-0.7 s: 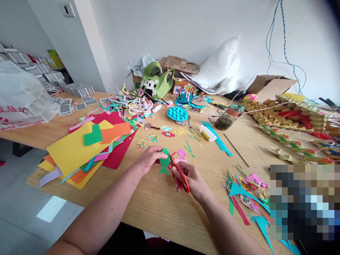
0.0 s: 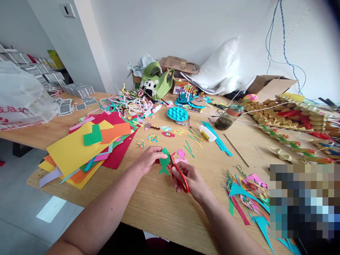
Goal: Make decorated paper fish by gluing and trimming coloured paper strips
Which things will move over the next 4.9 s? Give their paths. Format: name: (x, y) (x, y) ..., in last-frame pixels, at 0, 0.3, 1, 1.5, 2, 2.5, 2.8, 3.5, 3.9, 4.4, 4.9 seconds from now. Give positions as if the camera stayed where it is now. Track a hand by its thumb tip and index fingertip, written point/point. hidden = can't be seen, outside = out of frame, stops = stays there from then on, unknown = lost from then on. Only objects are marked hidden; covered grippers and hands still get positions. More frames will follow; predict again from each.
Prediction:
red-handled scissors: (179, 174) (179, 174) (179, 174) (182, 168) (184, 166) (192, 161) (192, 162) (184, 164) (186, 162) (181, 164) (188, 163)
green paper fish with red and yellow stripes: (165, 160) (164, 160) (165, 160) (169, 162) (173, 159) (175, 159) (178, 160) (173, 164) (175, 158) (171, 162) (171, 157)
left hand: (169, 157)/(168, 159) (169, 157)/(167, 159) (170, 157)/(168, 158) (172, 157)/(172, 159) (178, 165)/(178, 163) (174, 159)/(179, 160) (172, 160)/(182, 163) (176, 162)/(175, 147) (175, 157)/(172, 144) (177, 155)/(176, 160) (172, 156)/(170, 155)
right hand: (170, 170)/(175, 175) (169, 169)/(175, 175) (169, 169)/(175, 175) (172, 169)/(177, 163) (177, 163)/(182, 159) (186, 157)/(188, 156) (184, 160)/(188, 158) (176, 165)/(181, 160) (179, 163)/(184, 159) (183, 166)/(179, 161) (180, 161)/(185, 158)

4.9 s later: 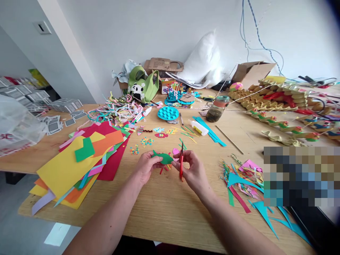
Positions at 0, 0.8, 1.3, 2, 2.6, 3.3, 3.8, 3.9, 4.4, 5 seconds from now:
red-handled scissors: (181, 162) (174, 172) stops
green paper fish with red and yellow stripes: (164, 159) (158, 153) (158, 155) (158, 156) (158, 156) stops
right hand: (173, 162)/(178, 157) (164, 169)/(169, 169) (164, 171)/(169, 173) (163, 171)/(169, 174) (162, 172)/(170, 174) (162, 171)/(170, 174) (163, 171)/(170, 174) (163, 171)/(170, 174) (164, 169)/(171, 174) (164, 168)/(171, 173)

